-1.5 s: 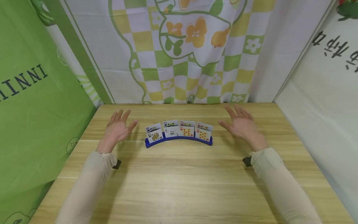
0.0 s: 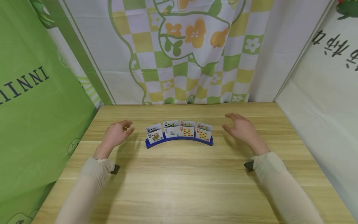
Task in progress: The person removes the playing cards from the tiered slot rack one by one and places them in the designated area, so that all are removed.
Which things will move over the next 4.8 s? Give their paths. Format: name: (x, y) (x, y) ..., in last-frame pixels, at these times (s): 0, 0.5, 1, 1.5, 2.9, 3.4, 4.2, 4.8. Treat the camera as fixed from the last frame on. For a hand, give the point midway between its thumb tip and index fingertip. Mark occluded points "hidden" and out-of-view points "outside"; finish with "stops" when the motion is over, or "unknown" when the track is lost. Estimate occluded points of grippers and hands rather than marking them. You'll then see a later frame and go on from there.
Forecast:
left hand: (136, 125) (135, 129) (136, 132) (138, 135) (145, 142) (149, 144) stops
right hand: (226, 120) (225, 122) (225, 124) (225, 127) (219, 134) (217, 135) (214, 134) (212, 135)

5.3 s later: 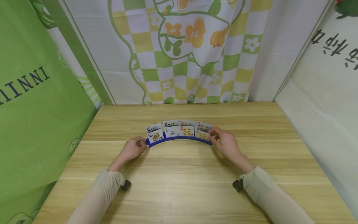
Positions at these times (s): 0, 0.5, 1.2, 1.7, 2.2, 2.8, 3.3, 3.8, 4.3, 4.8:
eight of hearts playing card: (203, 136) (205, 135) (208, 137) (214, 140) (218, 140) (224, 137) (224, 131) (221, 127) (219, 127) (219, 129)
right hand: (210, 135) (213, 133) (217, 132) (221, 133) (227, 131) (232, 128) (232, 122) (228, 118) (226, 119) (226, 121)

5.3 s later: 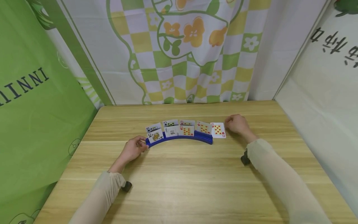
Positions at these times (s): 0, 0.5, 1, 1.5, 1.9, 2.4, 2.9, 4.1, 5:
seven of hearts playing card: (204, 128) (204, 128) (204, 128) (204, 128) (204, 128) (204, 128) (204, 128) (207, 127) (214, 126)
right hand: (227, 123) (228, 121) (228, 121) (227, 122) (225, 123) (221, 125) (216, 127) (216, 122) (222, 118)

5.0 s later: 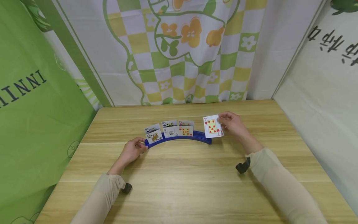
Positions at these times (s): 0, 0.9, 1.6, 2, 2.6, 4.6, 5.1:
seven of hearts playing card: (213, 126) (223, 124) (226, 127) stops
right hand: (220, 118) (230, 116) (232, 118) (234, 120) (235, 120) (210, 127) (205, 129)

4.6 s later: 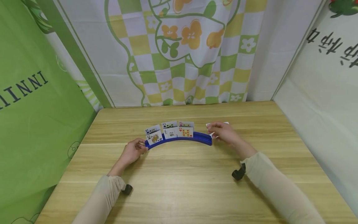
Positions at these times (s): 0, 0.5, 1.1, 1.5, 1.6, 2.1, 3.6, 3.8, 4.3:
nine of hearts playing card: (186, 133) (186, 133) (186, 133) (186, 133) (186, 133) (186, 133) (190, 132) (192, 132) (194, 132)
right hand: (210, 128) (205, 130) (201, 131) (199, 131) (198, 131) (196, 131) (199, 128) (200, 127) (202, 127)

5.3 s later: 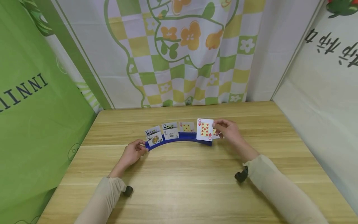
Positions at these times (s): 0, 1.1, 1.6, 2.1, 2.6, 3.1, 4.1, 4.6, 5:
nine of hearts playing card: (205, 129) (218, 123) (226, 123) (231, 126) (235, 129) (236, 130) stops
right hand: (215, 124) (227, 117) (234, 117) (238, 118) (241, 121) (243, 124) (240, 122) (234, 121) (229, 120)

